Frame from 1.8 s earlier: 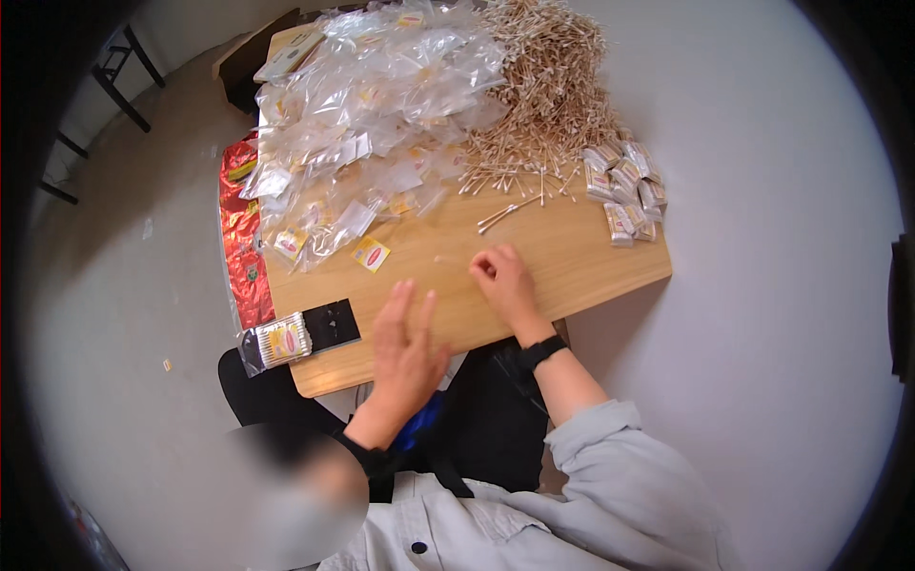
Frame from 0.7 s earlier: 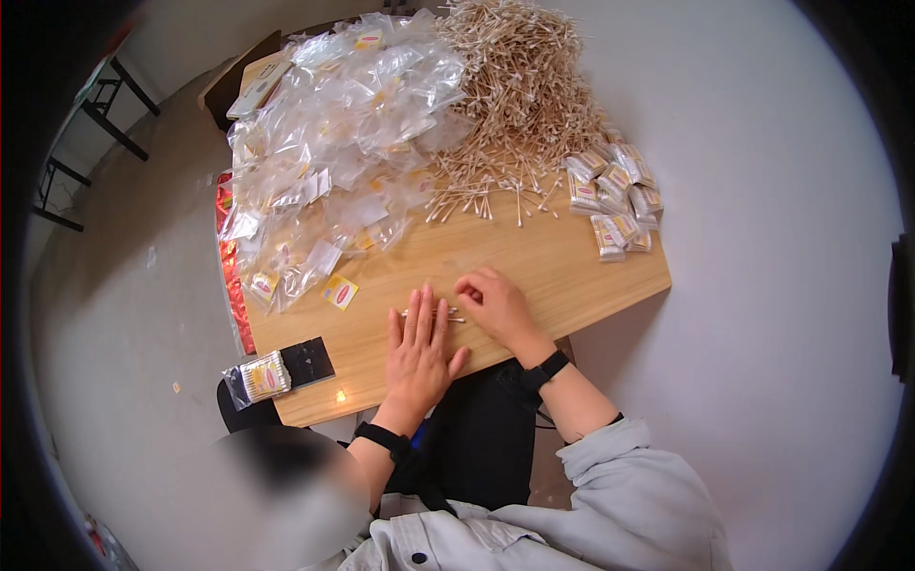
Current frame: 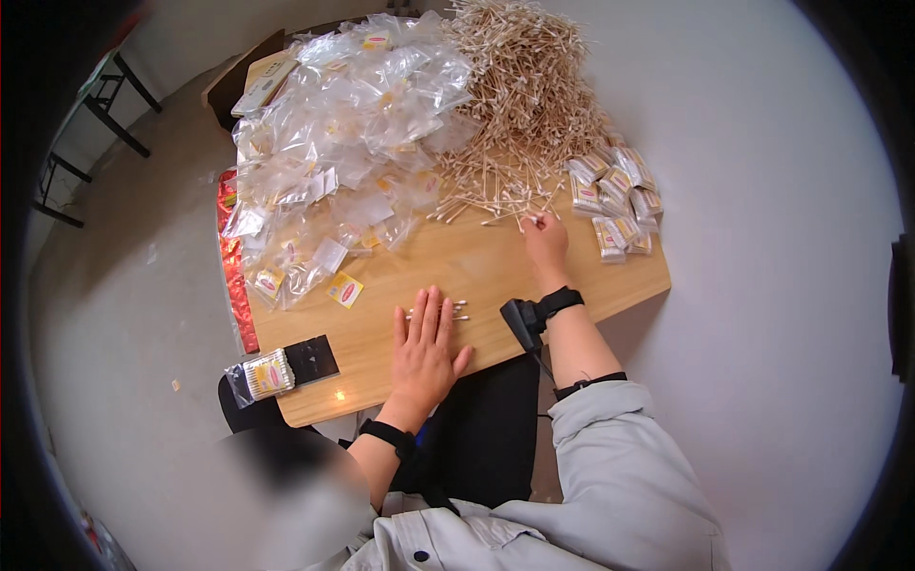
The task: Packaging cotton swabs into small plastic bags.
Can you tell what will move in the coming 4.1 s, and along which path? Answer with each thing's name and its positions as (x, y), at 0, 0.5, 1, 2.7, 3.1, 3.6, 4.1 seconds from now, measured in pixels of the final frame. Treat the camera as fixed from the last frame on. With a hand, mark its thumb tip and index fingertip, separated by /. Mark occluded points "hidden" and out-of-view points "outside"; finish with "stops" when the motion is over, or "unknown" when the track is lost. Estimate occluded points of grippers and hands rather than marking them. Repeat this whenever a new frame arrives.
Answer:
row of wooden cotton swabs: (436, 311) (435, 308) (435, 305) (435, 304) (440, 300) (446, 296) (445, 304)
right hand: (521, 217)/(525, 212) (472, 258)/(473, 240) (458, 296)/(452, 282) (452, 285)/(450, 270) (460, 273)/(462, 267) (460, 262)/(466, 255) (468, 275)/(470, 269)

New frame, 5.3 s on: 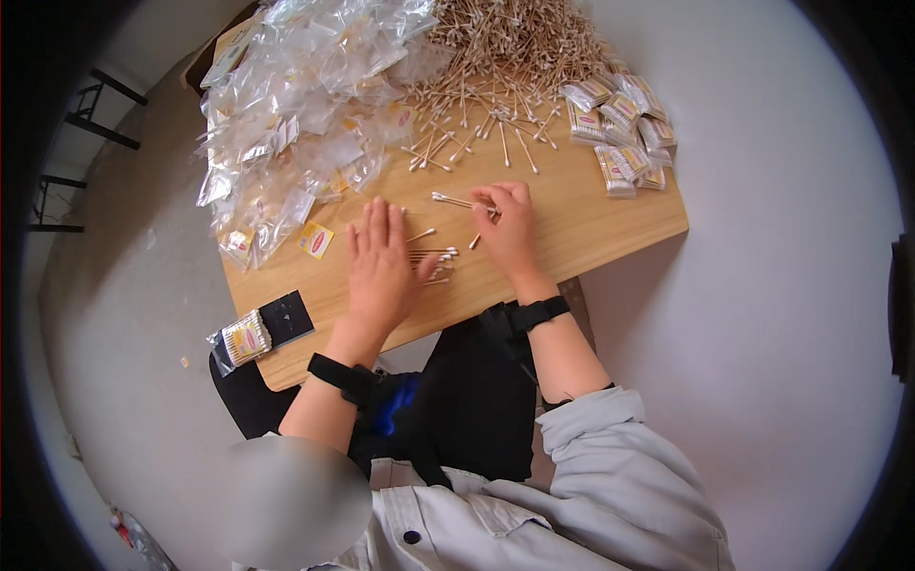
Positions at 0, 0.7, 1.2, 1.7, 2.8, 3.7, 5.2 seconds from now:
row of wooden cotton swabs: (425, 263) (420, 259) (420, 260) (421, 261) (404, 263) (387, 274) (386, 281)
left hand: (422, 252)/(396, 208) (450, 321)/(410, 246) (452, 332)/(418, 247) (452, 334)/(421, 251) (427, 310)/(386, 230) unknown
right hand: (478, 209)/(475, 198) (436, 217)/(437, 212) (457, 256)/(459, 243) (453, 267)/(458, 260) (456, 220)/(440, 198) (432, 237)/(413, 218) (419, 233)/(407, 216)

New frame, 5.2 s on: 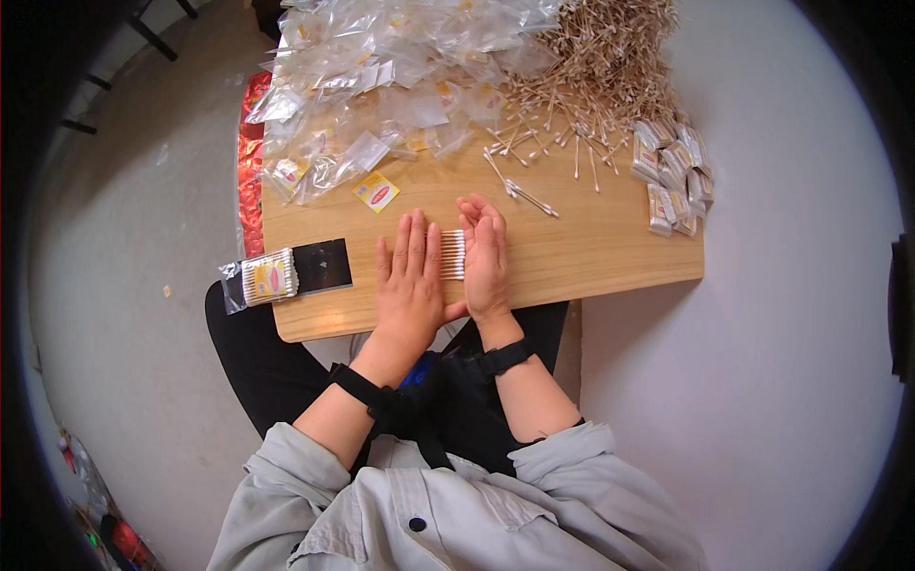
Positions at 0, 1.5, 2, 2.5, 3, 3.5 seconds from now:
row of wooden cotton swabs: (436, 254) (345, 262) stops
right hand: (486, 217)/(472, 197) (374, 220)/(372, 178) (358, 223)/(359, 183) (366, 216)/(362, 182) (366, 223)/(364, 184) (367, 220)/(356, 184)

